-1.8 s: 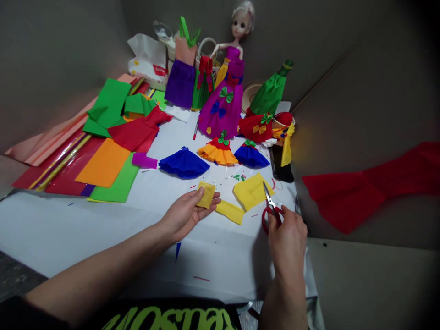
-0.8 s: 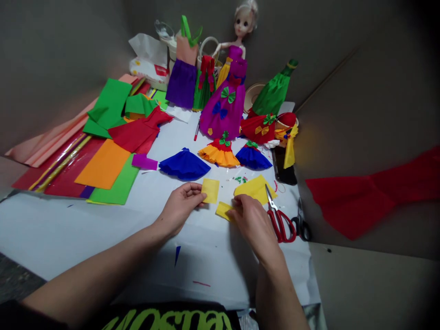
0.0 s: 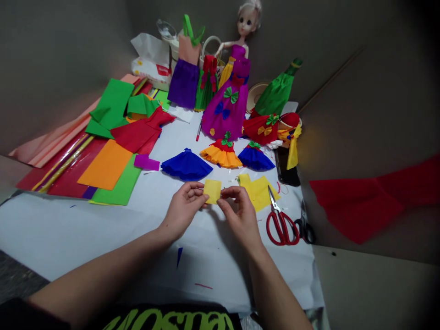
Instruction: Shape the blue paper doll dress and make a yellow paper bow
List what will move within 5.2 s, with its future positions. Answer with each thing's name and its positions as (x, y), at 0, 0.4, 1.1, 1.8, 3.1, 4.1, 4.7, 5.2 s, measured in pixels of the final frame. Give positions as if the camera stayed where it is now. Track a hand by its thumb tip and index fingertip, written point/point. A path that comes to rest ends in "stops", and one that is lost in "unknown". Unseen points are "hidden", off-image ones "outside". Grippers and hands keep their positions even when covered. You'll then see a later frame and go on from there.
left hand: (211, 195)/(204, 188) (212, 197)/(203, 186) (213, 200)/(213, 198) stops
right hand: (220, 199)/(224, 194) (219, 199)/(221, 200) stops

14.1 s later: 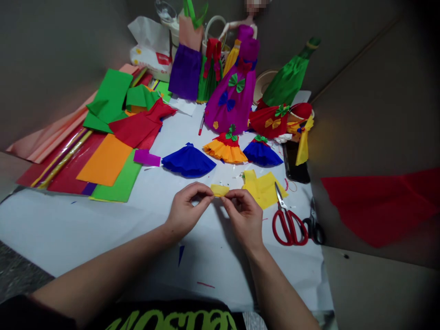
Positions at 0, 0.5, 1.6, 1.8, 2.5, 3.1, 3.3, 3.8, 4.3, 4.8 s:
left hand: (212, 196)/(212, 196) (211, 194)/(213, 194) (208, 193)/(212, 197) (209, 193)/(212, 197) (211, 195)/(211, 195) (211, 196)/(211, 195) (212, 196)/(209, 191) (212, 198)/(208, 190) stops

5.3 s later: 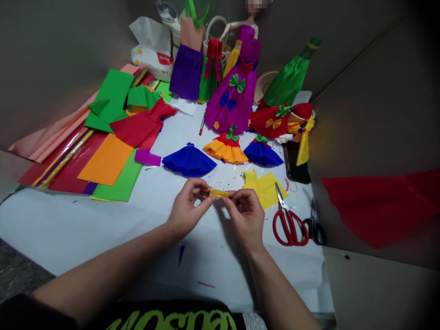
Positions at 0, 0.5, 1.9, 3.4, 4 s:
left hand: (215, 197)/(207, 190) (212, 196)/(213, 198) stops
right hand: (225, 198)/(234, 200) (224, 198)/(228, 200) stops

